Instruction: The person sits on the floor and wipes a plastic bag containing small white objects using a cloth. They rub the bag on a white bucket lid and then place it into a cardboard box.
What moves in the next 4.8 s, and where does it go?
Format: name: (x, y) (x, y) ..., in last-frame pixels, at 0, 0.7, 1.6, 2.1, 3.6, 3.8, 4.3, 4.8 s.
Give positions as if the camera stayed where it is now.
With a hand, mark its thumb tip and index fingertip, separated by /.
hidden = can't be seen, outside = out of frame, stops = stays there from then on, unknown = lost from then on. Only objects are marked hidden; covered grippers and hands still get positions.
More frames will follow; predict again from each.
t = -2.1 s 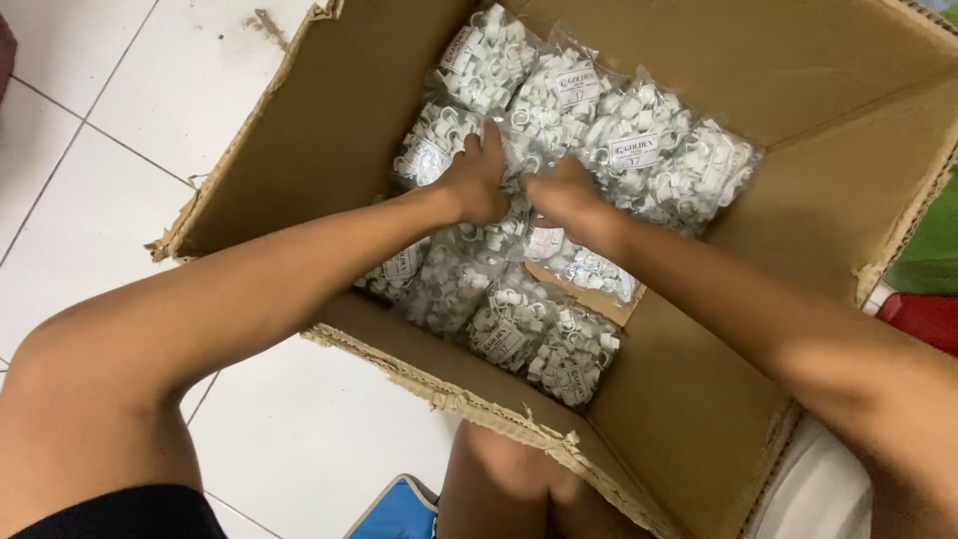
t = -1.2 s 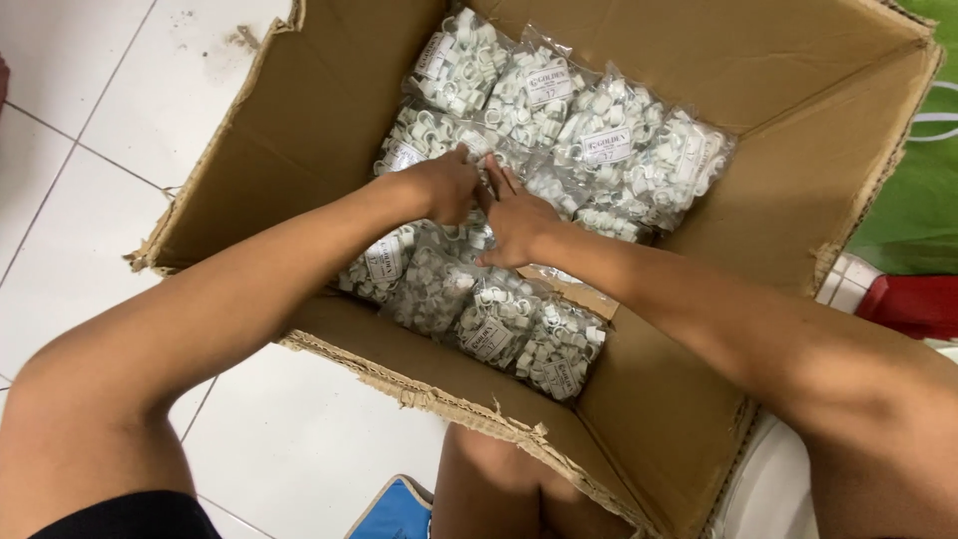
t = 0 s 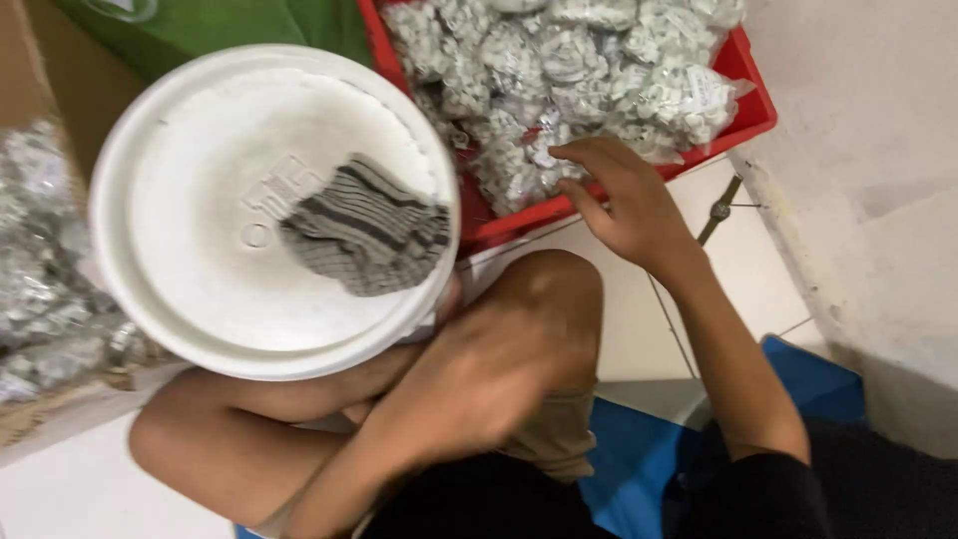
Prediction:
grey checked cloth: (367, 229) (367, 229) (367, 229) (367, 229) (349, 230) (362, 217) (201, 244) (226, 290)
clear bag of white clips with pink label: hidden (505, 175) (504, 157) (500, 125) (201, 256) (232, 259) (227, 273) (224, 275)
left hand: (541, 372)/(585, 355) (495, 175)/(489, 176) (485, 145)/(464, 141) (492, 112)/(475, 103) (209, 273)/(155, 221) (286, 307)/(220, 229) (276, 316)/(119, 246) (226, 347)/(77, 243)
right hand: (563, 183)/(553, 155) (521, 151)/(514, 146) (505, 127)/(516, 136) (520, 98)/(523, 102) (379, 249)/(349, 220) (372, 238)/(364, 187) (234, 294)/(193, 259) (242, 317)/(185, 301)

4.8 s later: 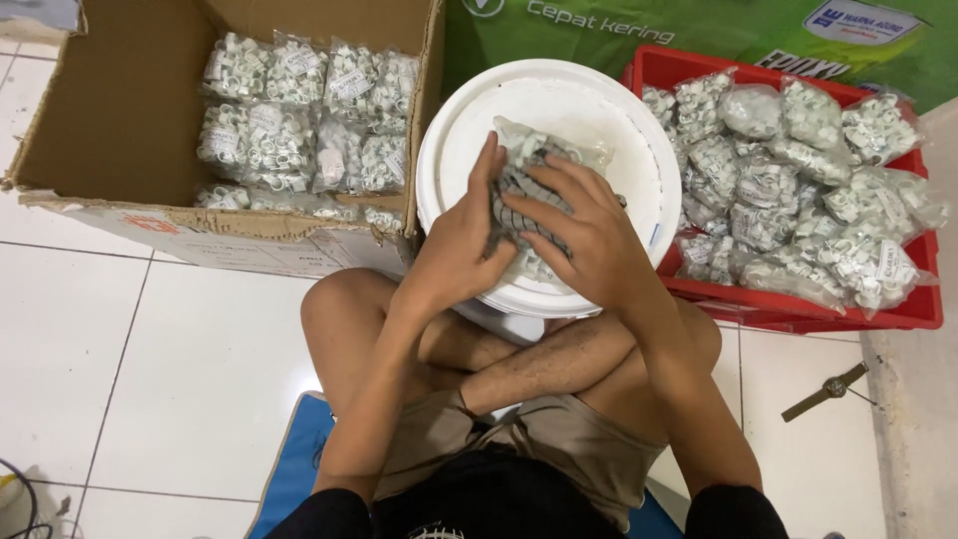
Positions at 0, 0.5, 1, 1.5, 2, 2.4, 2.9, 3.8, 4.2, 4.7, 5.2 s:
grey checked cloth: (527, 207) (544, 167) (501, 187) (510, 185) (505, 181) (557, 91) (600, 123) (611, 145) (612, 122) (559, 281) (541, 249)
clear bag of white clips with pink label: (545, 195) (541, 210) (549, 187) (549, 175) (554, 179) (541, 195) (543, 196) (551, 196) (558, 187) (560, 188) (570, 168)
left hand: (508, 244)/(493, 126) (512, 243)/(494, 205) (505, 299)/(515, 270) (537, 254)/(512, 220) (534, 266)/(510, 244) (559, 293)/(515, 237) (554, 285)/(518, 239) (545, 297)/(533, 252) (533, 294)/(538, 260) (500, 288)/(509, 265) (538, 160)/(545, 140)
right hand: (524, 231)/(503, 199) (542, 185)/(529, 166) (482, 234)/(476, 210) (513, 208)/(492, 199) (491, 215)/(469, 202) (567, 102)/(556, 72) (609, 134)/(598, 107) (627, 156)/(615, 129) (628, 128)/(615, 102) (573, 297)/(550, 288) (493, 273)/(480, 259)

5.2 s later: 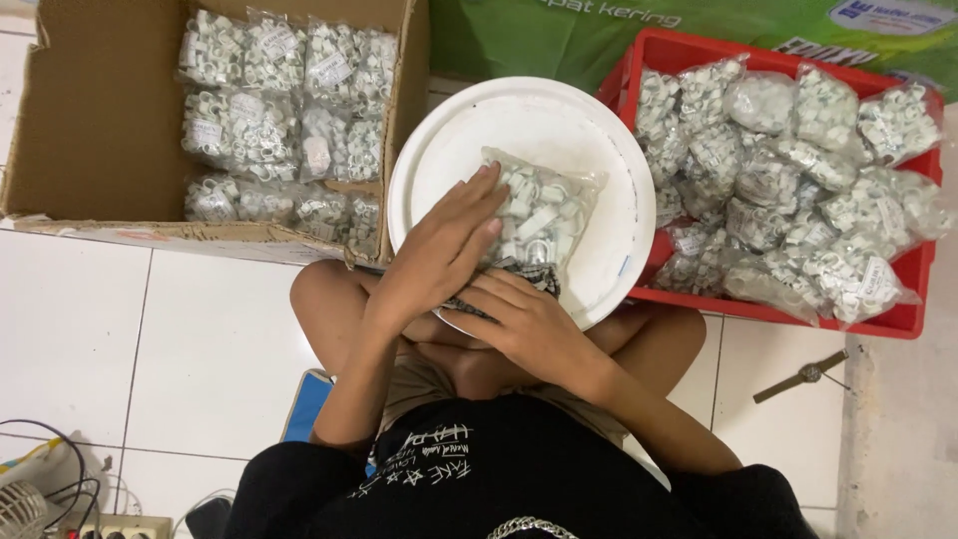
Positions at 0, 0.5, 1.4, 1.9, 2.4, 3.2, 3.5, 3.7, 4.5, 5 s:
grey checked cloth: (509, 286) (589, 283) (611, 242) (550, 188) (554, 216) (566, 237) (570, 269) (559, 218) (546, 246) (542, 236)
clear bag of white clips with pink label: (531, 225) (538, 223) (521, 208) (509, 214) (527, 219) (528, 239) (527, 236) (526, 233) (529, 225) (525, 224)
left hand: (496, 223)/(510, 191) (553, 282)/(499, 173) (519, 229)/(492, 167) (515, 227)/(504, 166) (536, 248)/(525, 186) (505, 244)/(506, 201) (504, 263)/(506, 212) (509, 264)/(507, 213) (507, 256)/(508, 208) (508, 256)/(507, 210)
right hand: (455, 323)/(442, 311) (584, 292)/(571, 264) (614, 231)/(602, 199) (536, 215)/(537, 168) (550, 249)/(548, 209) (552, 271)/(548, 234) (569, 302)/(566, 268) (557, 251)/(548, 217) (536, 277)/(514, 247) (518, 251)/(511, 234)

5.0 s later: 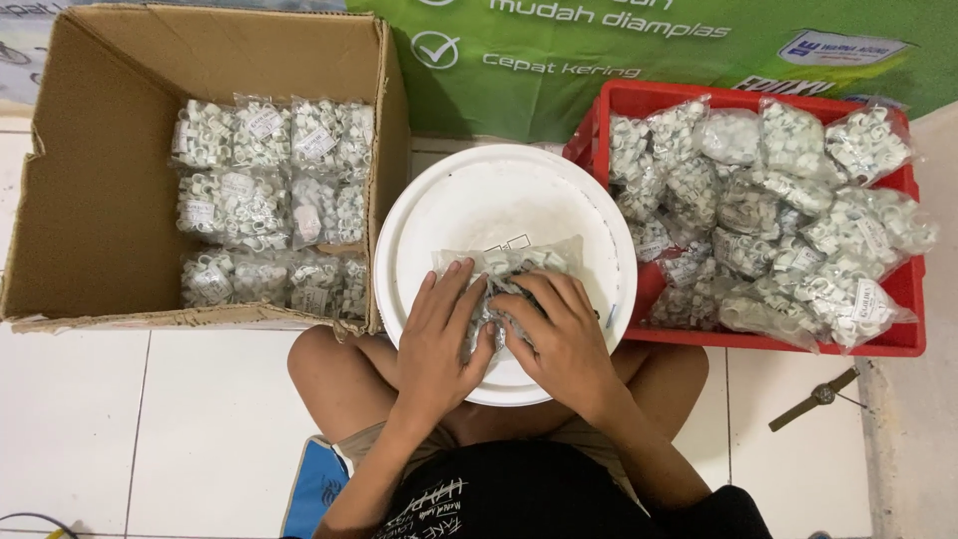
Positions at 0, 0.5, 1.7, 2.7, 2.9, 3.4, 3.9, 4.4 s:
grey checked cloth: (524, 299) (520, 287) (518, 297) (494, 298) (503, 305) (531, 309) (519, 313) (509, 283)
left hand: (493, 322)/(488, 276) (480, 317)/(480, 276) (474, 318)/(478, 274) (467, 320)/(478, 277) (471, 319)/(482, 275) (478, 315)/(483, 272) (474, 315)/(483, 271) (471, 318)/(482, 275)
right hand: (502, 317)/(493, 301) (498, 303)/(477, 286) (502, 322)/(475, 310) (468, 342)/(456, 297) (490, 338)/(478, 299) (505, 321)/(493, 301) (501, 329)/(491, 304) (502, 306)/(482, 269)

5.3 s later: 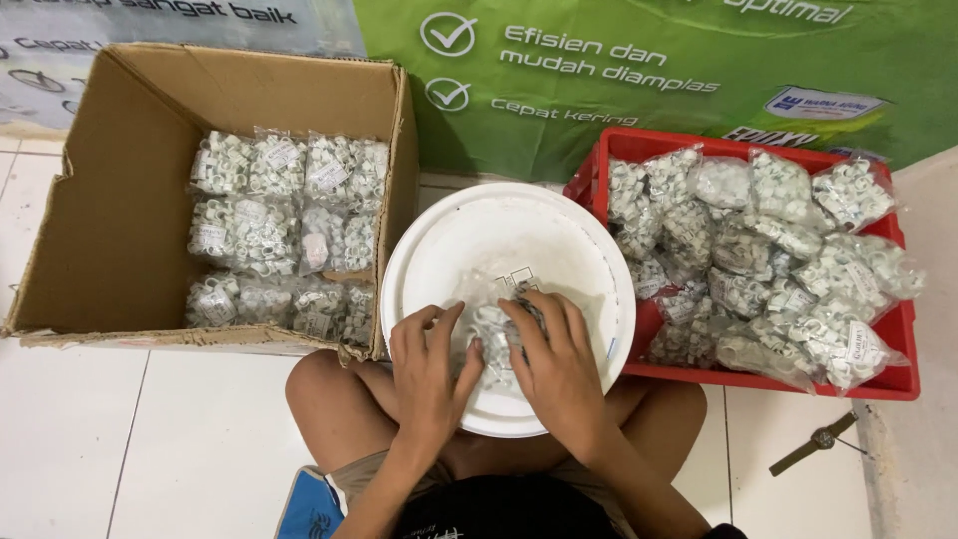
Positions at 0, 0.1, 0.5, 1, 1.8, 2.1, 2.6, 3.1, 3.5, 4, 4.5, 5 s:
grey checked cloth: (534, 311) (546, 321) (521, 391) (471, 288) (480, 292) (512, 286) (501, 290) (500, 380) (580, 341) (585, 358) (491, 389) (503, 335)
clear bag of white clips with pink label: (498, 329) (501, 336) (507, 337) (507, 353) (512, 357) (514, 356) (514, 355) (524, 331) (525, 339) (532, 316) (530, 313) (528, 304)
left hand: (475, 339)/(457, 306) (484, 330)/(468, 299) (466, 347)/(445, 301) (496, 376)/(415, 328) (503, 377)/(447, 321) (504, 376)/(450, 326) (505, 379)/(454, 326) (485, 372)/(462, 320) (503, 368)/(478, 317) (487, 364)/(490, 324) (487, 377)/(492, 334) (491, 367)/(487, 341)
right hand: (511, 342)/(504, 302) (524, 346)/(523, 309) (516, 413)/(490, 377) (473, 303)/(442, 288) (482, 298)/(465, 279) (519, 299)/(506, 283) (511, 306)/(491, 289) (490, 395)/(471, 373) (574, 367)/(567, 339) (573, 378)/(579, 340) (492, 418)/(475, 396) (509, 360)/(490, 347)

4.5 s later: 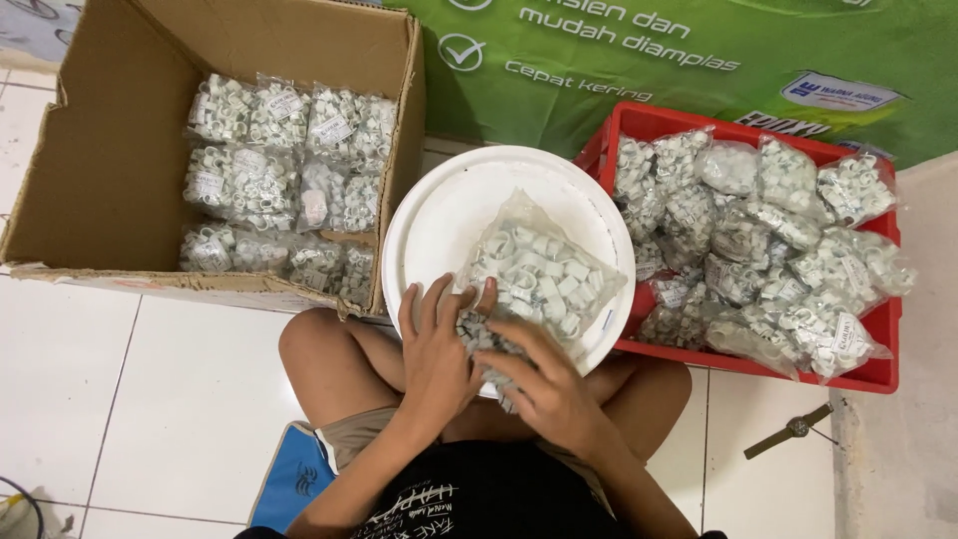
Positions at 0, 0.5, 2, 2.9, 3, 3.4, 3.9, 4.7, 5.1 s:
grey checked cloth: (491, 347) (507, 296) (570, 334) (572, 396) (604, 388) (623, 342) (489, 261) (475, 285) (461, 243)
clear bag of white clips with pink label: (536, 277) (535, 267) (534, 284) (542, 310) (523, 318) (518, 280) (518, 281) (523, 271) (517, 286)
left hand: (487, 337)/(496, 294) (492, 327)/(490, 301) (468, 267)/(450, 230) (537, 363)/(537, 356) (513, 376)/(506, 378) (515, 354)/(521, 336) (500, 369)/(511, 351) (505, 386)/(494, 348) (514, 392)/(494, 338)
right hand: (490, 376)/(475, 353) (511, 320)/(494, 306) (575, 344)/(564, 315) (573, 392)/(576, 366) (607, 395)/(614, 371) (614, 366)/(655, 327) (487, 265)/(486, 223) (462, 304)/(451, 281) (459, 246)/(450, 238)

